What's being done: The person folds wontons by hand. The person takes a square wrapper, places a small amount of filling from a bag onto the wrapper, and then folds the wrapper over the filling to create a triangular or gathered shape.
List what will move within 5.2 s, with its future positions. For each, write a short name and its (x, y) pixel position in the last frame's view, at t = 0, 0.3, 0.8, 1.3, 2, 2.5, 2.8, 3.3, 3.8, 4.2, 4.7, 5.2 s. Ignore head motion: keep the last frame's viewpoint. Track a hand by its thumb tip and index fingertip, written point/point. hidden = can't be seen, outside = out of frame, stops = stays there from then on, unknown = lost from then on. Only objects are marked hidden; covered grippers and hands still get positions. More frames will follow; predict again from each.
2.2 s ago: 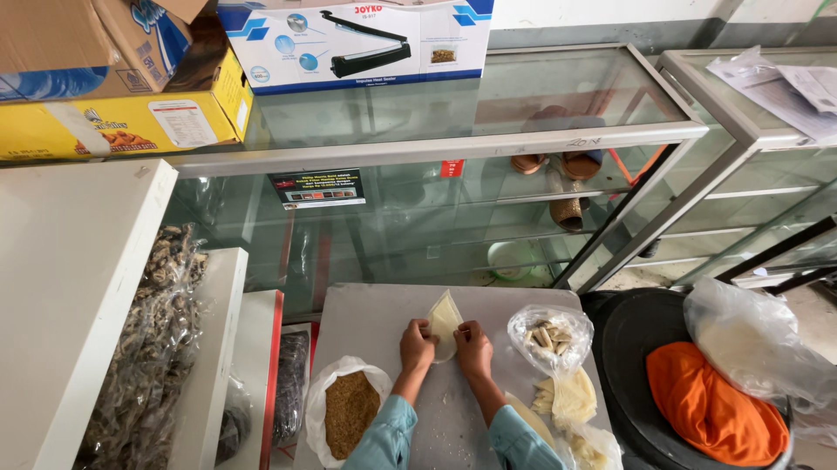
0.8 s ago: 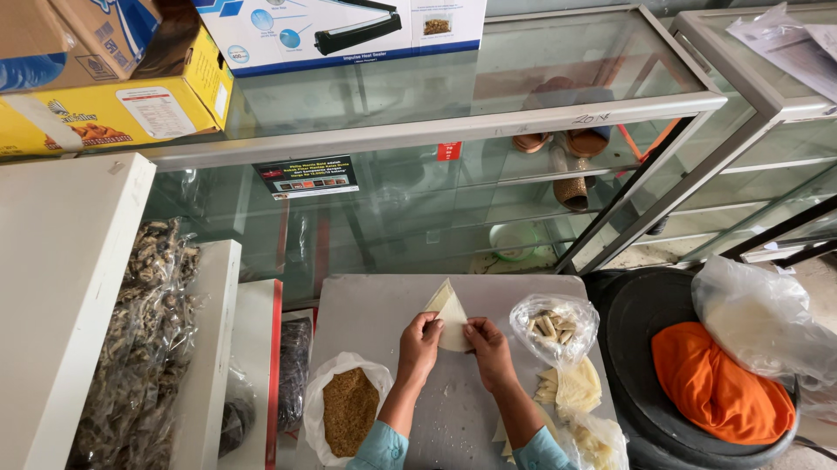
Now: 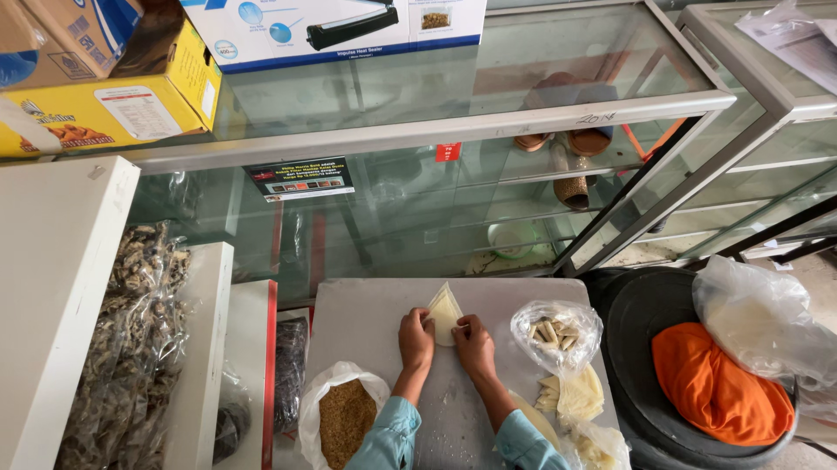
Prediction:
pale triangular wrapper: hidden hidden hidden hidden (510, 398) (474, 416) (472, 408) (463, 384) (430, 330) stops
pale triangular wrapper: hidden hidden hidden hidden hidden hidden (456, 435) (439, 441) (447, 427) (448, 433) (449, 435) (436, 387)
left hand: (431, 319)/(425, 312) (429, 322)/(425, 315) (434, 325)/(426, 317) (488, 402)/(482, 389) (477, 398)/(482, 406) (477, 415)/(477, 398) (469, 417)/(468, 392) (456, 426)/(454, 422) (461, 434)/(458, 425) (462, 434)/(459, 424) (463, 437)/(460, 426) (442, 402)/(442, 377)
right hand: (456, 328)/(462, 321) (455, 330)/(461, 325) (467, 330)/(473, 325) (519, 431)/(529, 397) (516, 398)/(517, 382) (501, 412)/(508, 381) (489, 399)/(489, 395) (473, 370)/(475, 369) (441, 327)/(446, 324) (446, 325)/(452, 323) (450, 325)/(456, 323) (443, 393)/(434, 373)

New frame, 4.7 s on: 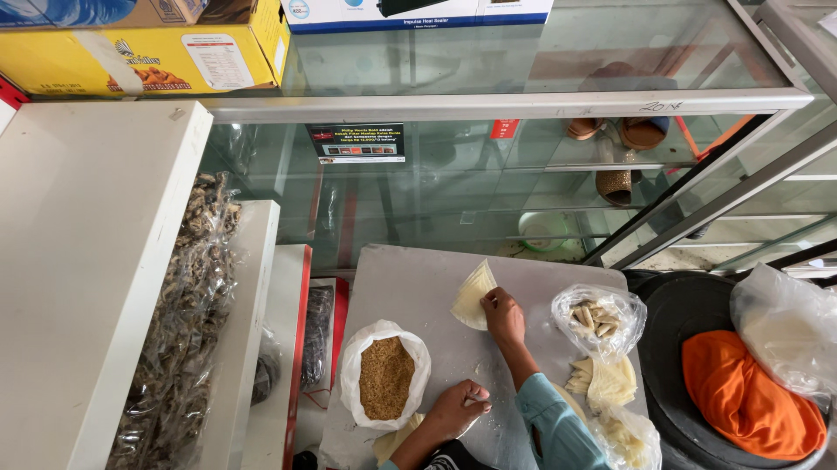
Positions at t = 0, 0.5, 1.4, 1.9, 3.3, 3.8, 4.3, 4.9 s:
pale triangular wrapper: (473, 403) (469, 352) (468, 309) (466, 314) stops
left hand: (487, 406)/(484, 397) (474, 366)/(475, 344) (457, 306)/(455, 300) (454, 312)/(449, 302) stops
right hand: (484, 300)/(489, 299) (476, 357)/(467, 340) (478, 311)/(485, 307) (476, 315)/(483, 312) (476, 310)/(486, 305) stops

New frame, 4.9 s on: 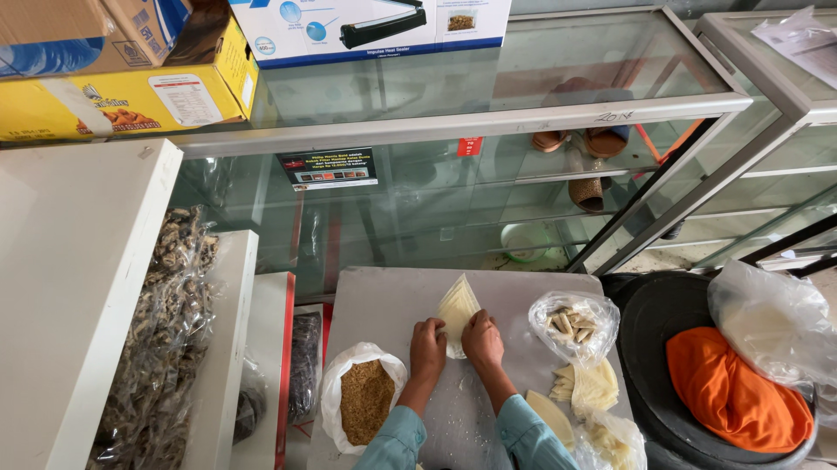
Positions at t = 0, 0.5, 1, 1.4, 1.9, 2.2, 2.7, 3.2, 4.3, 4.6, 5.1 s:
stack of pale wrappers: (549, 415) (549, 415) (549, 415) (549, 415) (549, 415) (537, 424) (493, 436) (484, 452) (470, 459) outside outside
left hand: (443, 334)/(441, 324) (444, 333)/(442, 324) (456, 337)/(447, 327) (490, 393)/(486, 382) (500, 435)/(499, 420) (493, 428)/(490, 425) (483, 416)/(482, 412) (482, 428)/(479, 423) (467, 467)/(472, 457) (479, 468)/(483, 454) (502, 450)/(514, 455)
right hand: (470, 324)/(475, 322) (473, 328)/(479, 321) (536, 405)/(540, 383) (529, 427)/(542, 392) (530, 426)/(535, 398) (526, 418)/(537, 389) (498, 426)/(507, 411) (491, 449)/(500, 425) outside/(480, 433) outside/(489, 458) outside

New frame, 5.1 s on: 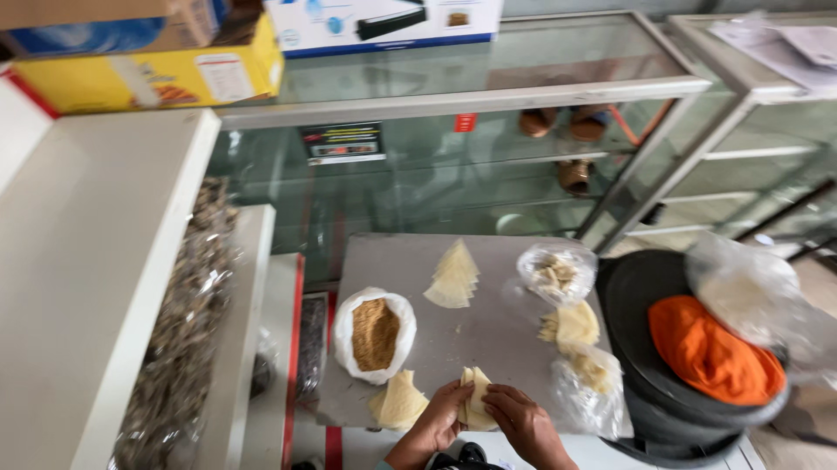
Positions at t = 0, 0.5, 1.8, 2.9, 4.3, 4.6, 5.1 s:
stack of pale wrappers: (476, 398) (478, 396) (449, 359) (431, 381) (419, 378) (406, 369) (409, 366)
pale triangular wrapper: hidden hidden (459, 355) (452, 295) (402, 295) stops
left hand: (469, 383)/(481, 387) (475, 386)/(484, 384) (448, 380)/(449, 348) (425, 381)/(425, 364) (410, 379)/(414, 372) (395, 366)/(400, 359) (413, 374)/(406, 355)
right hand: (490, 407)/(488, 398) (493, 407)/(496, 403) (463, 385)/(463, 366) (455, 292)/(453, 290) (405, 307)/(403, 298) (427, 377)/(420, 353) (438, 358)/(431, 360)

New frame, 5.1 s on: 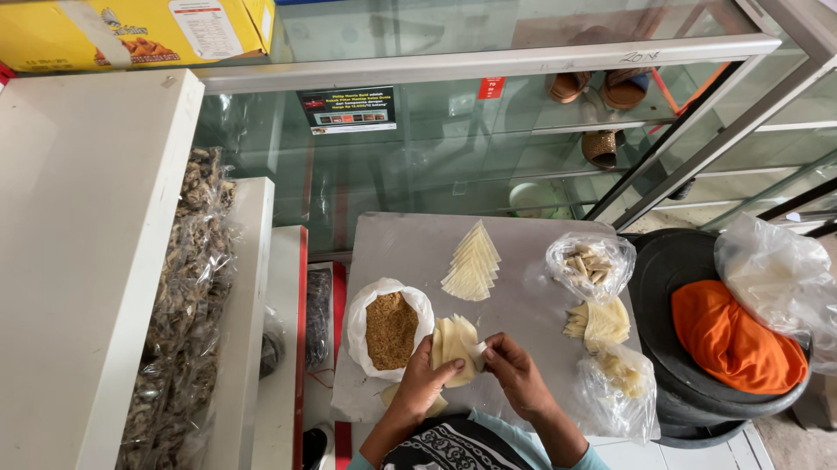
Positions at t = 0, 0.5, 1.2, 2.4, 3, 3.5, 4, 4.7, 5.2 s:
pale triangular wrapper: (476, 352) (500, 302) (463, 282) (461, 291) stops
pale triangular wrapper: hidden hidden hidden hidden (460, 340) (464, 344) (486, 339) (461, 330) (462, 332)
right hand: (488, 351)/(480, 351) (510, 290)/(508, 283) (462, 304)/(457, 289) (473, 368)/(472, 348) (467, 373)/(466, 357) (477, 363)/(473, 362) (501, 328)/(494, 317) (464, 356)/(464, 344) (470, 358)/(466, 351)

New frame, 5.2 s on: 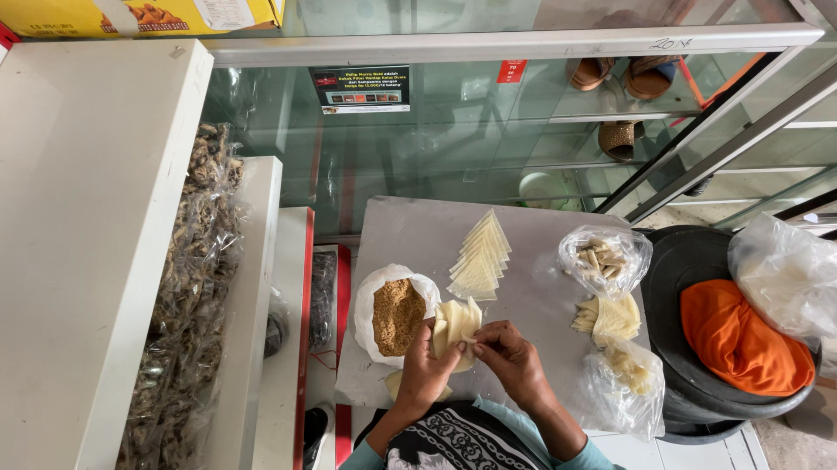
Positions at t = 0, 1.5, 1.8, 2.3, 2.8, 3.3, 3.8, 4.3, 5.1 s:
stack of pale wrappers: (455, 332) (447, 333) (443, 334) (441, 339) (441, 337) (441, 336) (435, 331) stops
pale triangular wrapper: (472, 324) (476, 330) (504, 290) (470, 282) (473, 279) (469, 285) (470, 290) (470, 290) hidden
pale triangular wrapper: hidden hidden hidden hidden hidden hidden (453, 333) (509, 271) (470, 292)
left hand: (461, 345)/(454, 324) (446, 343)/(435, 322) (441, 345)/(431, 322) (439, 351)/(427, 326) (440, 350)/(429, 327) (440, 347)/(429, 324) (446, 340)/(431, 318) (434, 339)/(419, 315) (439, 341)/(422, 317)
right hand: (478, 350)/(474, 343) (477, 339)/(473, 332) (510, 282)/(509, 280) (472, 295)/(473, 290) (463, 306)/(464, 298) (463, 303)/(465, 289) (456, 356)/(462, 328) (501, 288)/(502, 281) (469, 317)/(465, 302)

